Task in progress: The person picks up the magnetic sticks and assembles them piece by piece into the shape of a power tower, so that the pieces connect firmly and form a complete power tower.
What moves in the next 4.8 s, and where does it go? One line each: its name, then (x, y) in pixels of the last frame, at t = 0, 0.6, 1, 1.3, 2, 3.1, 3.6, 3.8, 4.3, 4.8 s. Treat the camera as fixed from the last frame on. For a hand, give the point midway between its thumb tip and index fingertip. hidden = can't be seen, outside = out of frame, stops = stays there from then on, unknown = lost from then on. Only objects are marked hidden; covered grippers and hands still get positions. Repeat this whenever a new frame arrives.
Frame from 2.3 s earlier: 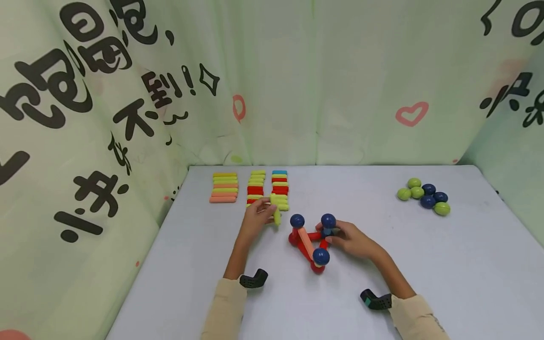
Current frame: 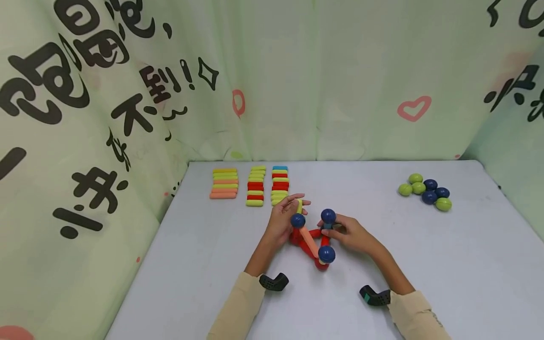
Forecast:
long yellow-green stick: (299, 207) (313, 218) (314, 223) (314, 223) (314, 223) (298, 238) stops
long pink stick: (223, 195) (223, 195) (223, 195) (223, 195) (225, 204) (296, 200) (305, 209) (304, 210) (315, 221) (314, 223)
left hand: (309, 197) (317, 214) (315, 213) (278, 197) (233, 201) (305, 200) (310, 211) (306, 220) (315, 224) (307, 227)
right hand: (327, 228) (330, 223) (329, 226) (332, 230) (332, 241) (330, 239) (333, 230) stops

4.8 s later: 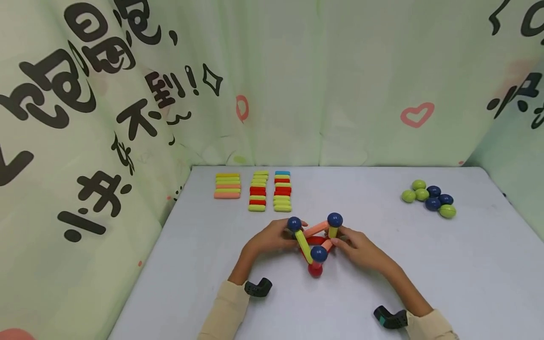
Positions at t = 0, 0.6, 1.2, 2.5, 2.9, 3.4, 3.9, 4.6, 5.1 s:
magnetic stick-and-ball tower: (316, 243) (316, 246) (319, 239) (320, 240) (321, 240) (322, 234) stops
long yellow-green stick: (303, 245) (301, 242) (303, 230) (306, 230) (306, 231) (310, 224) (312, 223) hidden hidden
long pink stick: (316, 229) (318, 234) (321, 228) (321, 229) (322, 230) (326, 227) stops
short yellow-green stick: (257, 208) (257, 211) (300, 200) (323, 221) (324, 222) (329, 217) stops
short yellow-green stick: (282, 208) (282, 208) hidden hidden (284, 209) (292, 203) (307, 216) (310, 219) (311, 220)
left hand: (309, 233) (267, 211) (305, 198) (320, 206) (292, 210) (301, 204) (314, 215) (317, 219) (303, 209)
right hand: (334, 236) (332, 252) (333, 247) (336, 247) (335, 250) (336, 247) stops

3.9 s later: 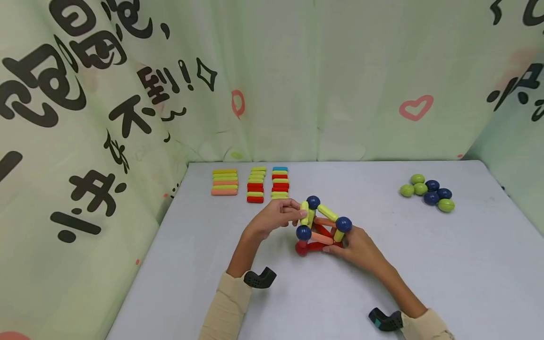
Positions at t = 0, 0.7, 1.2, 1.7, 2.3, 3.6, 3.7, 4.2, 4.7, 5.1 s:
magnetic stick-and-ball tower: (321, 230) (322, 229) (322, 229) (327, 222) (327, 217) (326, 216) (326, 217) (324, 216) (324, 216) (321, 221)
long pink stick: (325, 222) (325, 222) (325, 221) (333, 217) (333, 210) hidden hidden hidden hidden hidden
short yellow-green stick: (327, 212) (328, 212) (328, 213) (338, 207) (338, 202) (333, 202) (334, 202) (333, 202) (333, 202) (327, 205)
short yellow-green stick: (304, 212) (308, 215) (309, 216) (319, 207) (319, 202) (317, 200) (317, 199) (316, 201) (316, 201) (311, 208)
short yellow-green stick: (280, 199) (280, 199) (281, 200) (281, 202) (303, 196) (326, 215) (326, 215) (325, 215) (326, 215) (324, 221)
short red stick: (255, 199) (255, 199) (255, 199) (255, 199) (255, 199) (255, 199) (255, 199) (255, 199) (256, 200) (271, 202)
left hand: (311, 212) (315, 216) (301, 206) (288, 204) (310, 198) (330, 214) (330, 214) (312, 200) (265, 201) (284, 201)
right hand: (335, 240) (335, 240) (335, 240) (338, 231) (342, 226) (343, 216) (342, 220) (341, 230) (341, 231) (340, 236)

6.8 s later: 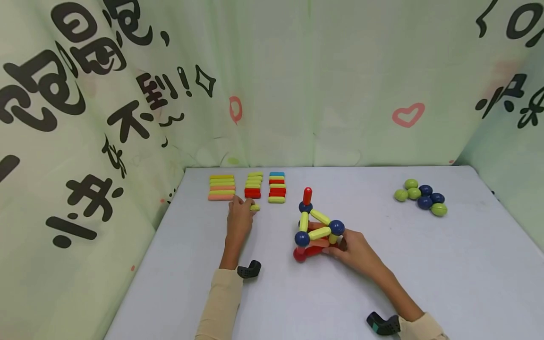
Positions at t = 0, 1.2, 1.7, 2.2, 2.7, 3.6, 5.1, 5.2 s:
magnetic stick-and-ball tower: (316, 232) (319, 228) (321, 230) (320, 227) (325, 221) (321, 219) stops
short yellow-green stick: (320, 216) hidden (324, 217) (326, 213) (332, 209) (329, 207) stops
short yellow-green stick: (303, 222) hidden hidden (309, 215) (315, 209) (313, 206) stops
short yellow-green stick: (320, 232) hidden (320, 230) (321, 227) (325, 222) (321, 219) stops
short red stick: (308, 195) (311, 192) (312, 191) (316, 190) (325, 186) (321, 183) stops
short yellow-green stick: (253, 208) (341, 218) (339, 217) (343, 216) (348, 212) (344, 209) stops
short yellow-green stick: (276, 199) (276, 199) (276, 199) (279, 200) (269, 204) (304, 208) stops
green ball: (401, 195) (401, 195) (401, 195) (401, 195) (401, 195) (401, 195) (380, 194) (372, 188)
left hand: (263, 207) (347, 217) (326, 201) (288, 206) (279, 212) (313, 205) (313, 218) (313, 218)
right hand: (333, 242) (331, 240) (331, 239) (336, 239) (339, 236) (337, 235) (381, 192) (373, 186)

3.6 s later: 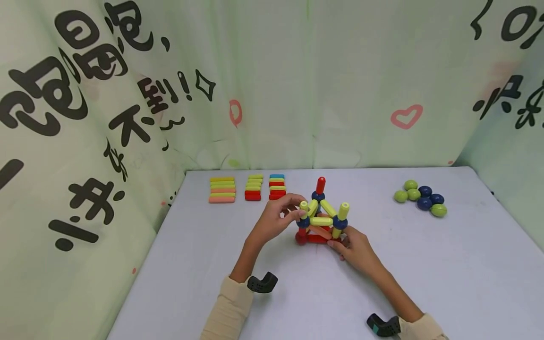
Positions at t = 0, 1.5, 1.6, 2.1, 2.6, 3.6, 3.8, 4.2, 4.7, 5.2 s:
short yellow-green stick: (313, 208) (312, 207) (312, 207) (311, 208) (312, 208) (308, 217) stops
short red stick: (320, 185) (319, 185) (319, 184) (319, 185) (319, 186) (310, 194) (307, 195) (305, 195) stops
short yellow-green stick: (343, 211) (343, 210) (343, 209) (343, 210) (343, 210) (343, 209) (343, 206) (342, 202) (341, 202) (338, 199)
short yellow-green stick: (303, 210) (303, 210) (303, 210) (304, 211) (303, 210) (308, 223) (313, 226) (318, 224) stops
green ball: (400, 196) (379, 196) (371, 190) (330, 170) (323, 173) (312, 180) (311, 181) (307, 182) (307, 182) (303, 184)
green ball: (413, 195) (413, 195) (413, 195) (413, 195) (413, 195) (390, 204) (376, 205) (353, 184) (343, 190) (341, 187)
left hand: (312, 206) (312, 219) (313, 220) (314, 219) (311, 222) (314, 219) stops
right hand: (337, 236) (380, 193) (372, 187) (336, 170) (337, 170) (390, 201) (375, 200) (358, 183) (351, 187) (419, 180)

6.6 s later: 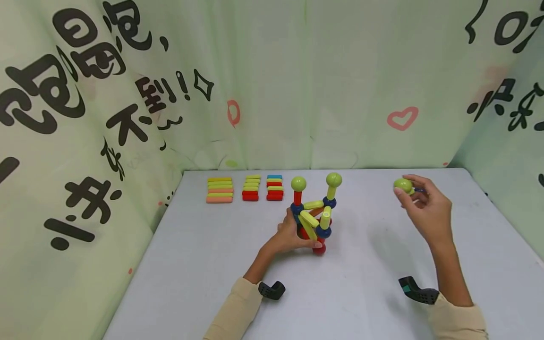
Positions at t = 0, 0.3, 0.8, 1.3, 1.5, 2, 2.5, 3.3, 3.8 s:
magnetic stick-and-ball tower: (315, 219) (315, 219) (314, 220) (314, 219) (314, 219) (315, 219) (308, 223) (306, 226) (305, 228)
long yellow-green stick: (309, 230) (308, 230) (309, 230) (309, 230) (309, 230) (309, 230) (304, 238) stops
short yellow-green stick: (314, 204) (313, 205) (312, 205) (313, 205) (313, 205) (313, 205) (303, 211) stops
short yellow-green stick: (309, 218) (309, 218) (309, 218) (309, 218) (309, 218) (310, 218) (305, 226) stops
short red stick: (298, 197) (297, 197) (297, 198) (298, 197) (298, 197) (298, 198) (289, 209) (286, 213) (286, 213)
short yellow-green stick: (332, 193) (331, 193) (332, 190) (332, 192) (332, 192) (332, 193) (319, 195) stops
short yellow-green stick: (326, 219) (326, 218) (325, 222) (326, 222) (326, 222) (326, 223) (324, 228) stops
green ball: (298, 183) (298, 183) (299, 183) (299, 184) (299, 184) (299, 184) (289, 195) (286, 198) (286, 199)
green ball: (334, 179) (334, 179) (334, 180) (334, 179) (334, 179) (334, 180) (321, 183) stops
green ball: (403, 186) (349, 199) (327, 209) (328, 209) (328, 209) (328, 210) (327, 216) stops
long pink stick: (219, 200) (219, 200) (219, 200) (219, 200) (219, 200) (222, 208) (270, 193) (297, 197) (302, 202)
left hand: (315, 221) (316, 222) (316, 221) (273, 213) (243, 203) (231, 205) (276, 188) (299, 197) (299, 195)
right hand: (406, 186) (356, 200) (335, 208) (342, 204) (336, 219) (323, 231) (318, 238) (315, 241) (315, 241)

